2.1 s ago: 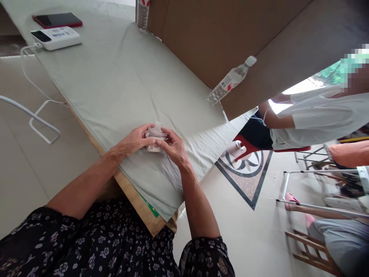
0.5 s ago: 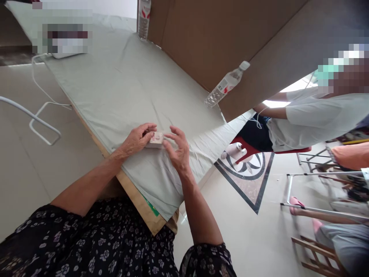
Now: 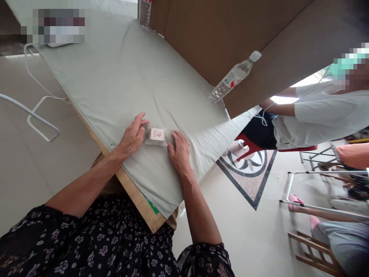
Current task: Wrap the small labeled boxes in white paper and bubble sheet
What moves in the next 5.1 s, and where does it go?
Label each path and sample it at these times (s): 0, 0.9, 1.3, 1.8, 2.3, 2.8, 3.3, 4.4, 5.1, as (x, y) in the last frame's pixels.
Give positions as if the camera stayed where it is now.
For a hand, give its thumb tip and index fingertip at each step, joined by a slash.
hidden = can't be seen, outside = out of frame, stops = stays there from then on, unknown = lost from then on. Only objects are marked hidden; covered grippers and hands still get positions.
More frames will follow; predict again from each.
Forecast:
translucent white wrapping sheet: (157, 136) (157, 136) (157, 137) (154, 135) (152, 134) (155, 136) (155, 135) (152, 132) (161, 124)
left hand: (144, 128)/(146, 114) (141, 149)/(138, 124) (154, 143)/(151, 117) (149, 141)/(150, 116) (150, 141)/(147, 113) (151, 142)/(152, 117) (150, 139)/(149, 116) (156, 136)/(152, 117) (155, 140)/(155, 120)
right hand: (169, 143)/(168, 134) (161, 177)/(156, 174) (160, 137)/(160, 118) (154, 140)/(157, 125) (153, 142)/(158, 121) (154, 142)/(159, 124) (154, 143)/(158, 127) (159, 121)/(155, 124) (168, 85)/(167, 89)

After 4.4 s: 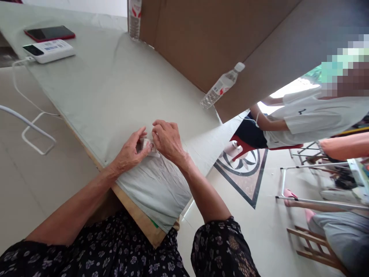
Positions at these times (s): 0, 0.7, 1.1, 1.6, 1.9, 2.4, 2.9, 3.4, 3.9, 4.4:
small box with red label: (148, 145) (149, 145) (149, 145) (154, 148) (154, 148) (154, 148) (154, 148) (191, 141) stops
translucent white wrapping sheet: (148, 143) (156, 134) (156, 133) (160, 139) (157, 133) (161, 135) (157, 145) (153, 142) stops
left hand: (152, 147)/(147, 128) (152, 152)/(150, 131) (151, 149)/(153, 133) (138, 137)/(134, 140) (125, 135)/(124, 130) (154, 137)/(155, 123) (143, 159)/(145, 140) (143, 159)/(139, 141) (147, 158)/(143, 137) (146, 161)/(141, 138)
right hand: (155, 131)/(151, 134) (161, 96)/(160, 100) (151, 132)/(161, 126) (177, 138)/(175, 131) (180, 134)/(182, 126) (162, 142)/(163, 132) (165, 161)/(161, 154) (189, 143)/(193, 134) (152, 160)/(155, 143) (187, 142)/(195, 132)

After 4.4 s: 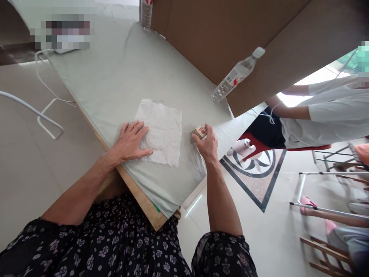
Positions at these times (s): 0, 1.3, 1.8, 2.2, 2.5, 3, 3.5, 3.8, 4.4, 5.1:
small box with red label: (199, 134) (157, 135) (157, 135) (157, 135) (157, 135) (159, 134) (159, 136) (158, 137) (157, 138) hidden
translucent white wrapping sheet: (159, 132) (159, 132) (159, 132) (158, 130) (160, 126) (160, 122) (161, 124) (161, 125) (161, 125) (158, 124)
left hand: (152, 150)/(148, 128) (151, 154)/(149, 130) (140, 164)/(144, 144) (143, 147)/(146, 150) (151, 139)/(149, 138) (157, 130)/(153, 133) (156, 131)/(152, 133) (156, 131)/(153, 133) (156, 132)/(152, 133) (137, 131)/(136, 125)
right hand: (194, 134)/(203, 124) (155, 140)/(155, 126) (157, 166)/(156, 161) (156, 161)/(159, 154) (165, 143)/(163, 144) (163, 130)/(165, 134) (163, 131)/(164, 135) (164, 132)/(165, 135) (159, 140)/(155, 139) (154, 139)/(152, 139)

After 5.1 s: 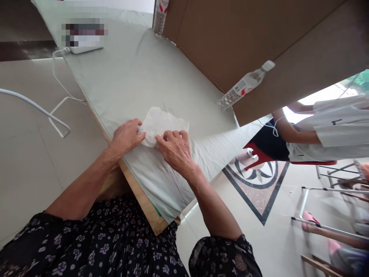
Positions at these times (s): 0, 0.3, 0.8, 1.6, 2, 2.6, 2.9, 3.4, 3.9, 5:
translucent white wrapping sheet: (163, 127) (163, 126) (167, 123) (174, 134) (173, 132) (173, 127) (170, 127) (170, 130) (169, 128) (163, 144)
left hand: (142, 133)/(141, 127) (144, 133)/(138, 127) (150, 134)/(146, 135) (159, 142)/(163, 142) (163, 142)/(166, 138) (165, 142)/(167, 142) (164, 143)/(169, 132) (164, 140)/(166, 134) (164, 141)/(170, 134) (161, 141)/(162, 137)
right hand: (159, 142)/(157, 142) (157, 143)/(158, 141) (157, 142)/(157, 140) (186, 148)/(191, 142) (174, 139)/(191, 130) (172, 135)/(184, 120) (170, 138)/(175, 121) (177, 135)/(174, 121) (166, 122)/(172, 123) (166, 147)/(163, 138)

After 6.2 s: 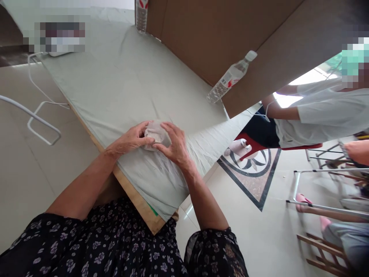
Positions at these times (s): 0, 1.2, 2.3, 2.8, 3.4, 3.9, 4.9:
translucent white wrapping sheet: (156, 135) (153, 139) (153, 139) (152, 139) (150, 140) (149, 138) (159, 128)
left hand: (157, 140)/(158, 124) (152, 138)/(149, 118) (151, 134)/(150, 120) (150, 135)/(150, 119) (147, 134)/(147, 119) (149, 135)/(148, 120) (155, 128)/(156, 119)
right hand: (154, 144)/(159, 125) (156, 125)/(157, 120) (161, 139)/(160, 130) (151, 144)/(156, 129) (158, 141)/(156, 135) (153, 136)/(152, 141) (171, 86)/(171, 91)

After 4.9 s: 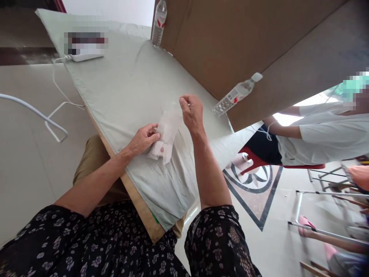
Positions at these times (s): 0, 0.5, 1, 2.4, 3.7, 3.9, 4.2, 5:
small box with red label: (160, 149) (159, 147) (166, 149) (163, 142) (163, 142) (198, 141) (181, 136) (161, 140)
left hand: (162, 135)/(163, 126) (159, 129)/(157, 134) (164, 143)/(157, 136) (154, 153)/(155, 138) (159, 150)/(152, 126) (157, 147)/(151, 126) (151, 138)/(152, 128) (149, 137)/(151, 127)
right hand: (180, 97)/(180, 101) (163, 133)/(169, 129) (182, 132)/(184, 129) (165, 148)/(166, 136) (175, 135)/(176, 129) (192, 140)/(202, 132) (177, 141)/(182, 126) (160, 146)/(159, 132)

